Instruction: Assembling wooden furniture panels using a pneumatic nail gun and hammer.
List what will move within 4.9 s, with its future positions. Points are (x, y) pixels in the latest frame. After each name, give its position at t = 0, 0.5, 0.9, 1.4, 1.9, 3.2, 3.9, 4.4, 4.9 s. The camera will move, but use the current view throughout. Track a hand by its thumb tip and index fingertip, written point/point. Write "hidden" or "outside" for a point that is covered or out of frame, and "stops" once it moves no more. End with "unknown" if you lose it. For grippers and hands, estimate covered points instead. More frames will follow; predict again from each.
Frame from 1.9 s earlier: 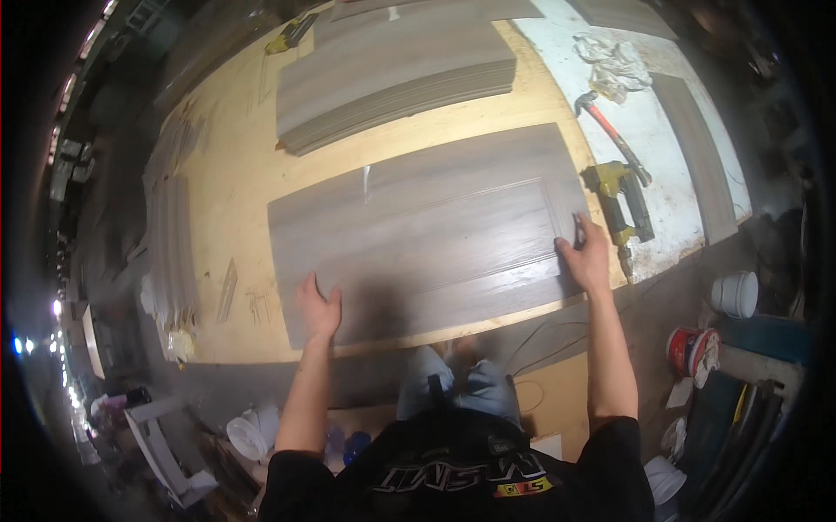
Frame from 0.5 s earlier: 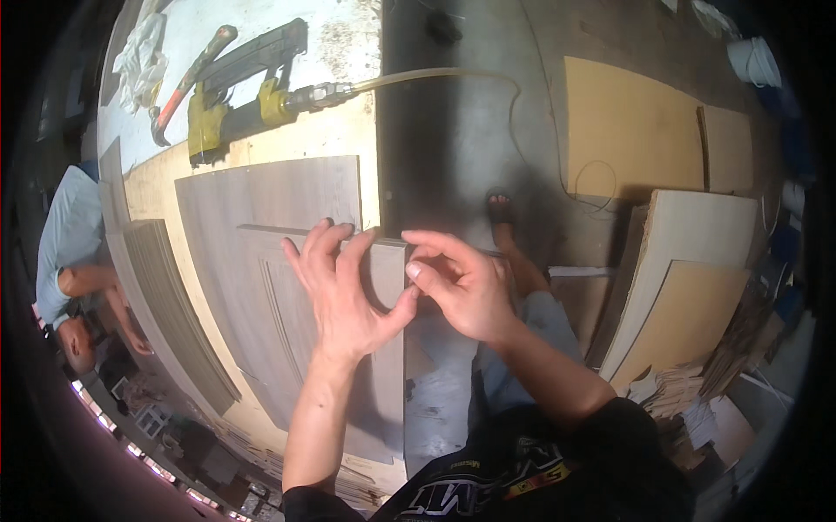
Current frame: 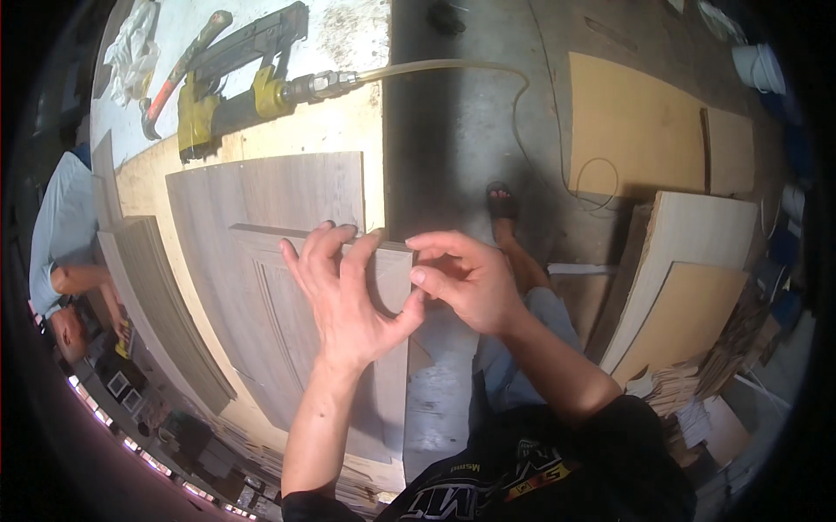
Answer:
yellow pneumatic nail gun: (238, 91) (238, 91) (238, 91) (228, 90) (544, 263) (495, 294) (551, 269) (559, 225) (545, 242)
grey framed cabinet door panel: (333, 346) (331, 340) (327, 341) (324, 347) (337, 342) (348, 353) (344, 346) (321, 378) (331, 378)
left hand: (415, 292)/(377, 235) (412, 288)/(379, 234) (417, 284)/(379, 236) (421, 285)/(377, 229) (412, 283)/(377, 235) (401, 282)/(371, 235) (460, 343)/(445, 311) (385, 289)/(326, 279) (382, 293)/(337, 281)
right hand: (416, 277)/(407, 247) (420, 278)/(409, 248) (282, 106)/(262, 83) (221, 139)/(179, 116) (551, 304)/(522, 204) (490, 331)/(466, 253) (553, 306)/(537, 236) (564, 272)/(534, 202) (559, 283)/(517, 218)

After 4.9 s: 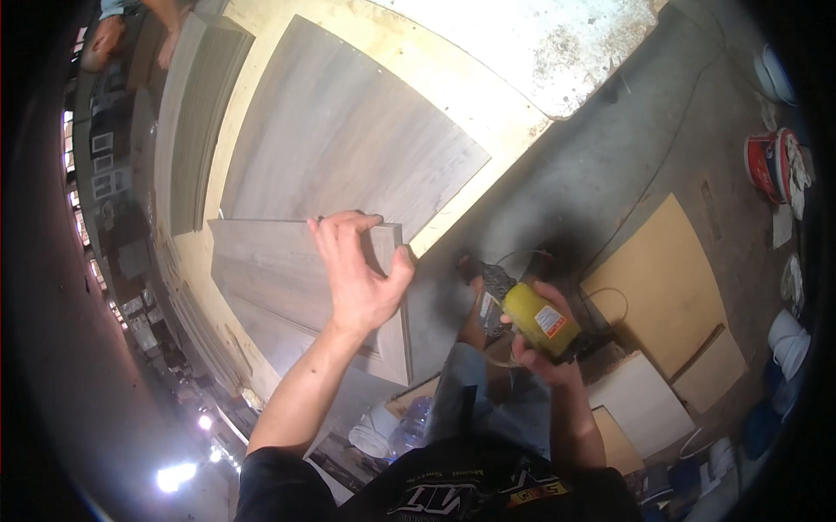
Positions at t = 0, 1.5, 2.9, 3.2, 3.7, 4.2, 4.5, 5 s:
yellow pneumatic nail gun: (536, 317) (491, 298) (466, 15) stops
grey framed cabinet door panel: (307, 287) (308, 286) (350, 260) (343, 271) (350, 272) (328, 246) (328, 245) (322, 253)
left hand: (396, 254)/(373, 219) (400, 276)/(378, 244) (364, 346)/(354, 334) (316, 316)/(295, 309) (318, 341)/(303, 343) (266, 300)/(258, 296) (267, 301)/(259, 297) (292, 350)/(265, 334)
right hand: (521, 353)/(532, 285) (488, 351)/(474, 271) (438, 314)/(450, 284) (390, 377)/(399, 350) (397, 147)/(399, 102) (408, 142)/(426, 107) (417, 140)/(437, 104) (412, 138)/(425, 99)

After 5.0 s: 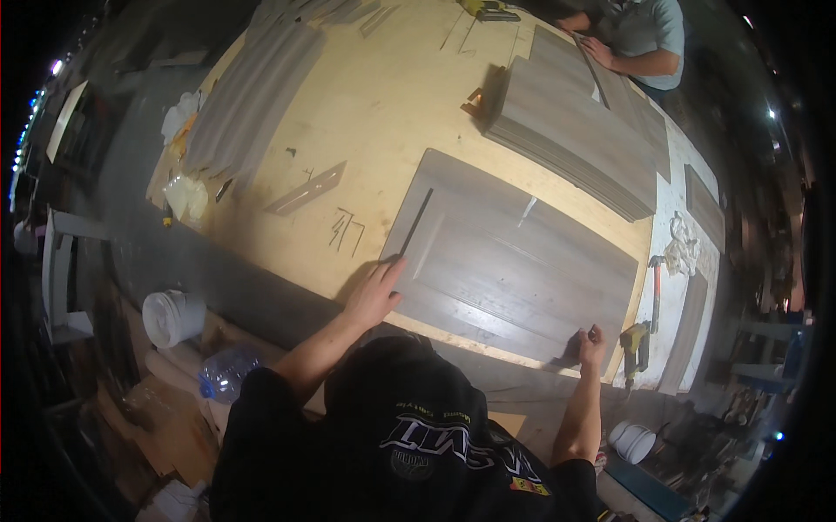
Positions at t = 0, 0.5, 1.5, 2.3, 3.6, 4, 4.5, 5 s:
grey framed cabinet door panel: (494, 287) (487, 285) (499, 299) (499, 299) (503, 312) (488, 293) (495, 286) (500, 290)
short mitered wooden frame strip: (307, 191) (307, 191) (541, 335) (562, 290) (568, 309) (540, 309) (544, 305) (555, 314)
left hand: (400, 297)/(402, 259) (389, 287)/(388, 248) (524, 347)/(524, 339) (583, 275)/(582, 265) (579, 284)/(580, 269) (579, 287)/(578, 270) (581, 286)/(579, 267) (571, 310)/(589, 287)
right hand: (581, 330)/(592, 324) (580, 329)/(590, 324) (539, 342)/(551, 331) (576, 314)/(593, 305) (586, 340)/(592, 340) (547, 361)/(531, 368) stops

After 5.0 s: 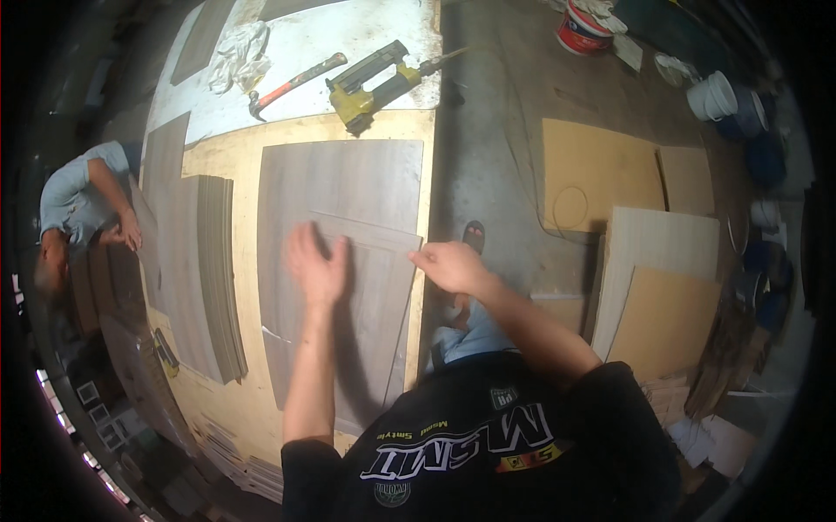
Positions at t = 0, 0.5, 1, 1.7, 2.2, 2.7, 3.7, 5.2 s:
yellow pneumatic nail gun: (372, 89) (372, 89) (372, 89) (372, 89) (372, 89) (372, 89) (372, 89) (515, 221)
grey framed cabinet door panel: (359, 320) (345, 328) (348, 333) (349, 323) (350, 326) (346, 324) (343, 329) (355, 353)
short mitered wooden frame strip: (366, 234) (364, 234) (363, 236) (368, 235) (366, 235) (368, 236) (364, 237) (373, 275)
left hand: (344, 242)/(310, 225) (418, 262)/(401, 232) (417, 266)/(401, 237) (390, 251)/(384, 226) (387, 252)/(385, 228) (411, 275)/(394, 231) (412, 273)/(397, 235) (421, 301)/(402, 269)
right hand: (414, 254)/(430, 262) (419, 147)/(424, 150) (422, 256)/(428, 260) (412, 257)/(426, 261) (414, 257)/(423, 260) (414, 256)/(423, 260) (422, 260)/(416, 242) (510, 259)/(496, 184)

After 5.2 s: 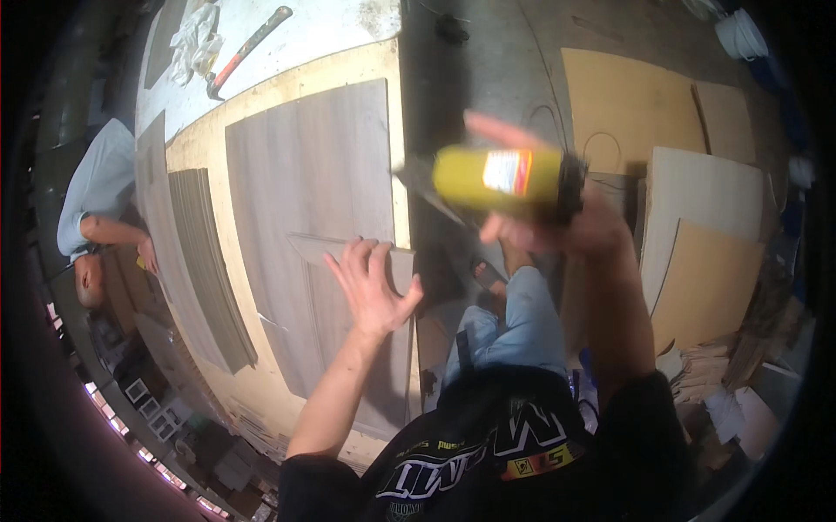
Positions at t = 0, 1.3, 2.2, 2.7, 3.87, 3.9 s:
yellow pneumatic nail gun: (496, 183) (469, 303) (516, 283) (523, 232) (527, 217) (529, 206)
grey framed cabinet door panel: (355, 337) (372, 328) (366, 334) (343, 338) (337, 330) (337, 331)
short mitered wooden frame strip: (353, 254) (357, 256) (354, 253) (395, 285) (402, 296) (402, 296)
left hand: (414, 280)/(386, 244) (409, 285)/(380, 248) (415, 276)/(387, 244) (463, 335)/(437, 305) (389, 268)/(352, 258) (390, 267)/(353, 256)
right hand: (497, 241)/(468, 126) (469, 329)/(453, 281) (513, 314)/(510, 252) (521, 266)/(501, 206) (516, 257)/(481, 212) (513, 238)/(481, 196)

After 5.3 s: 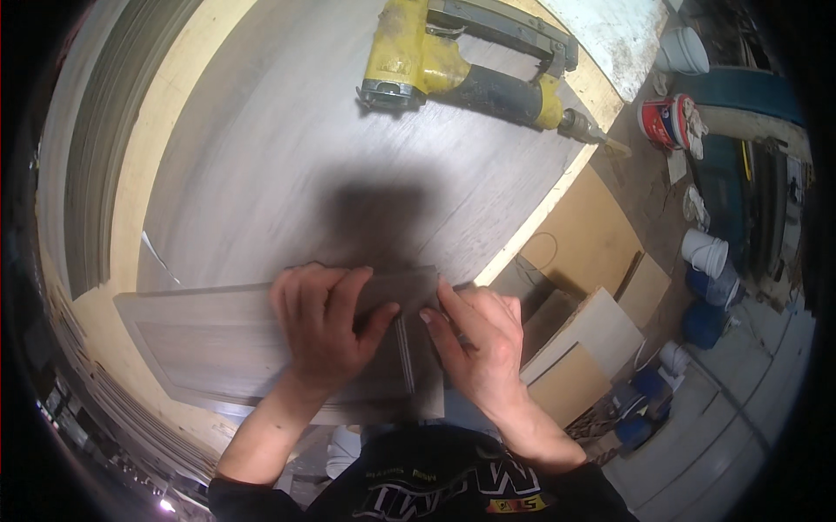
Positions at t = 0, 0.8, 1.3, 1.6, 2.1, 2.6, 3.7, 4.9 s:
yellow pneumatic nail gun: (464, 68) (464, 68) (453, 61) (530, 176) (525, 343) (505, 343) (500, 336) (563, 10)
grey framed cabinet door panel: (268, 346) (304, 355) (308, 366) (311, 374) (346, 373) (368, 372) (359, 376) (269, 357)
short mitered wooden frame strip: (425, 346) (435, 355) (424, 348) (429, 369) (433, 376) (442, 376) (437, 377) (426, 358)
left hand: (389, 305)/(364, 272) (404, 308)/(382, 260) (410, 304)/(379, 263) (425, 329)/(397, 293) (430, 341)/(402, 305) (440, 341)/(401, 306) (432, 338)/(400, 304) (399, 402)/(364, 401)
right hand: (433, 318)/(442, 283) (447, 320)/(441, 287) (443, 86)/(420, 40) (543, 229)/(569, 131) (536, 372)/(513, 312) (510, 376)/(495, 319) (512, 368)/(484, 315) (524, 74)/(480, 14)

